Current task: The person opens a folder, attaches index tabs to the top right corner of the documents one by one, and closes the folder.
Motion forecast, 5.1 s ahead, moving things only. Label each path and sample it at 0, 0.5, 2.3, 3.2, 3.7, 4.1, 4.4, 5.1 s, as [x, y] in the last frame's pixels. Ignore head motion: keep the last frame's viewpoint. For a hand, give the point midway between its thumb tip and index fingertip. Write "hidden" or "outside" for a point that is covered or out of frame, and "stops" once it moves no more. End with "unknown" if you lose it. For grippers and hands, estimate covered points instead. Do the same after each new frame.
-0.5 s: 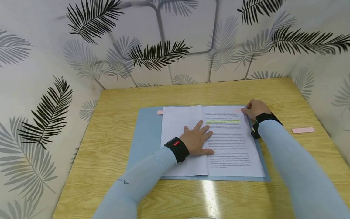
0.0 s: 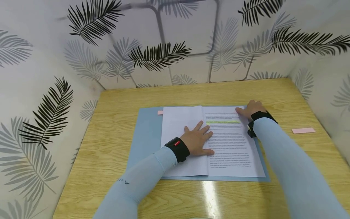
pink index tab: hidden hidden [240, 113] [244, 110] [244, 110] [244, 110] [244, 110] [239, 105]
right hand: [240, 108] [239, 110] [240, 111] [248, 140] [246, 149] [246, 147] [247, 139] [244, 133]

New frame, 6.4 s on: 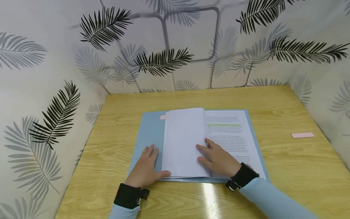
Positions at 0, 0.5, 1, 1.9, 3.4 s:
light blue folder: [200, 146] [200, 146] [200, 145] [200, 144] [219, 147]
pink index tab: [164, 117] [164, 117] [164, 117] [165, 110] [237, 115]
left hand: [165, 156] [147, 150] [145, 148] [140, 138] [211, 155]
right hand: [196, 149] [196, 152] [197, 151] [245, 136] [241, 140]

